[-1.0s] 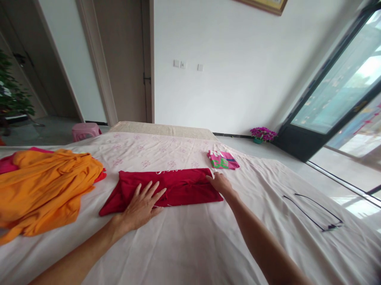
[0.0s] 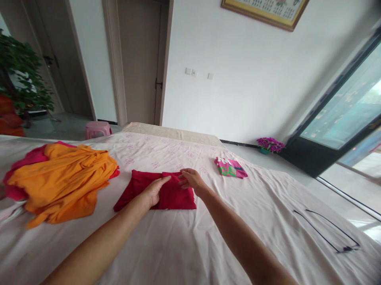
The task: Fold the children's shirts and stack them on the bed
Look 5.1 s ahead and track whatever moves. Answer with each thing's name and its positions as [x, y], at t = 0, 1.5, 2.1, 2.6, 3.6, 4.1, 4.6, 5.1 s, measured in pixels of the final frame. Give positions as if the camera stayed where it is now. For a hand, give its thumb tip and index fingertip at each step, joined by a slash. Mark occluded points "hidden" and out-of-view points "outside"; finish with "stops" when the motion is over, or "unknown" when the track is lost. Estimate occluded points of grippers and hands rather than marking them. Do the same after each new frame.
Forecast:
dark red shirt with white lettering: [161, 191] [158, 189] [169, 192] [169, 191] [158, 191] [158, 191] [148, 190] [142, 189]
left hand: [173, 176]/[175, 179] [155, 183]/[154, 177] [204, 181]/[201, 173] [178, 176]/[177, 169] [175, 190]/[172, 178] [174, 189]/[170, 178] [157, 169]/[164, 171] [142, 176]/[141, 173]
right hand: [180, 172]/[180, 173] [170, 213]/[166, 189] [213, 196]/[207, 186] [201, 190]/[198, 181] [182, 174]/[178, 175] [188, 178]/[190, 173] [166, 173]/[169, 164] [154, 201]/[155, 186]

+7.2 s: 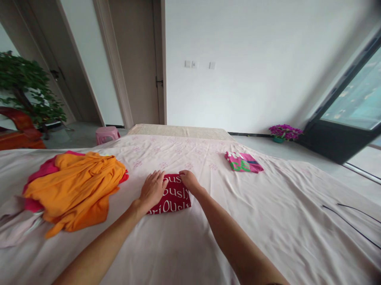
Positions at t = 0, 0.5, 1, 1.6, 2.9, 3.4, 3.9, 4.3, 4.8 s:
dark red shirt with white lettering: [170, 195] [167, 195] [166, 195] [168, 196] [247, 153] [248, 156] [247, 159] stops
left hand: [166, 180]/[165, 173] [162, 183]/[161, 174] [149, 182]/[147, 180] [163, 183]/[162, 182] [186, 180]/[184, 176] [179, 181]/[178, 179] [180, 182]/[179, 179] [180, 182]/[181, 181] [178, 184]/[184, 181]
right hand: [183, 177]/[179, 176] [170, 183]/[173, 172] [179, 183]/[180, 174] [180, 183]/[181, 174] [252, 151]/[246, 152] [252, 156]/[253, 156] unknown

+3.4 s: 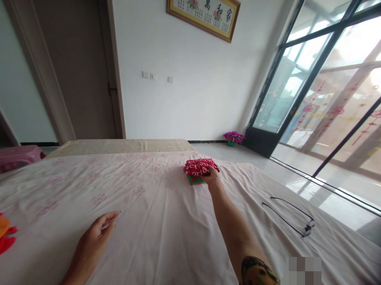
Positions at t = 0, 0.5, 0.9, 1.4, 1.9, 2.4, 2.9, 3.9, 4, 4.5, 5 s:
orange T-shirt: [4, 227] [4, 227] [4, 227] [4, 227] outside [20, 264] [83, 247] [79, 247] [79, 247] [74, 251] [73, 252]
left hand: [114, 221]/[117, 215] [116, 221]/[118, 215] [117, 221]/[122, 218] [113, 226]/[124, 218] outside [74, 221]/[82, 206] [42, 272]/[48, 253] [39, 264]/[54, 251] [32, 263]/[46, 256] [22, 263]/[33, 266] [27, 265]/[37, 270]

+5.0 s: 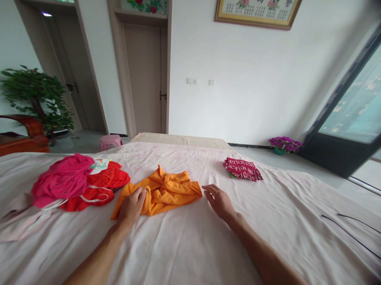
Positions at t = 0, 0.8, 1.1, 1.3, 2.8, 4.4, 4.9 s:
orange T-shirt: [162, 192] [187, 196] [189, 200] [188, 199] [199, 139] [179, 201] [177, 204]
left hand: [144, 190]/[145, 195] [171, 217]/[173, 216] [166, 221]/[172, 217] [162, 222]/[170, 218] [146, 118]/[146, 116] [143, 173]/[143, 172] [144, 182]/[141, 178]
right hand: [207, 192]/[201, 187] [230, 182]/[228, 181] [220, 186]/[223, 179] [219, 187]/[217, 180] [246, 125]/[243, 120] [209, 176]/[203, 176] [199, 179]/[199, 176]

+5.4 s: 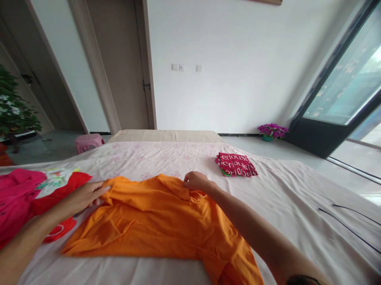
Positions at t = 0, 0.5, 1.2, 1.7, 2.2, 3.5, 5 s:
orange T-shirt: [161, 219] [162, 216] [165, 201] [179, 184] [174, 185] [168, 200] [168, 200]
left hand: [111, 188]/[107, 192] [109, 175]/[106, 179] [114, 168]/[114, 166] [136, 189]/[136, 180] [122, 205]/[128, 190] unknown
right hand: [185, 183]/[186, 183] [197, 162]/[198, 166] [205, 142]/[202, 142] [206, 164]/[205, 160] [234, 223]/[224, 222] [218, 185]/[215, 178] [200, 171]/[202, 164]

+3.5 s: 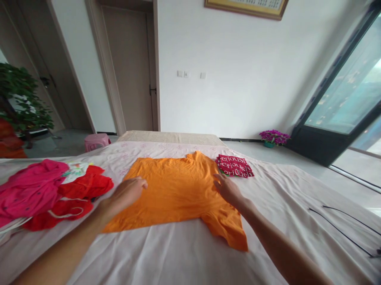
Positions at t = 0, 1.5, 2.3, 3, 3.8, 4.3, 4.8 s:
right hand: [216, 182]/[214, 176] [200, 171]/[203, 165] [218, 197]/[218, 186] [230, 195]/[230, 191] [231, 195]/[232, 189] [210, 205]/[209, 192] [242, 216]/[236, 206]

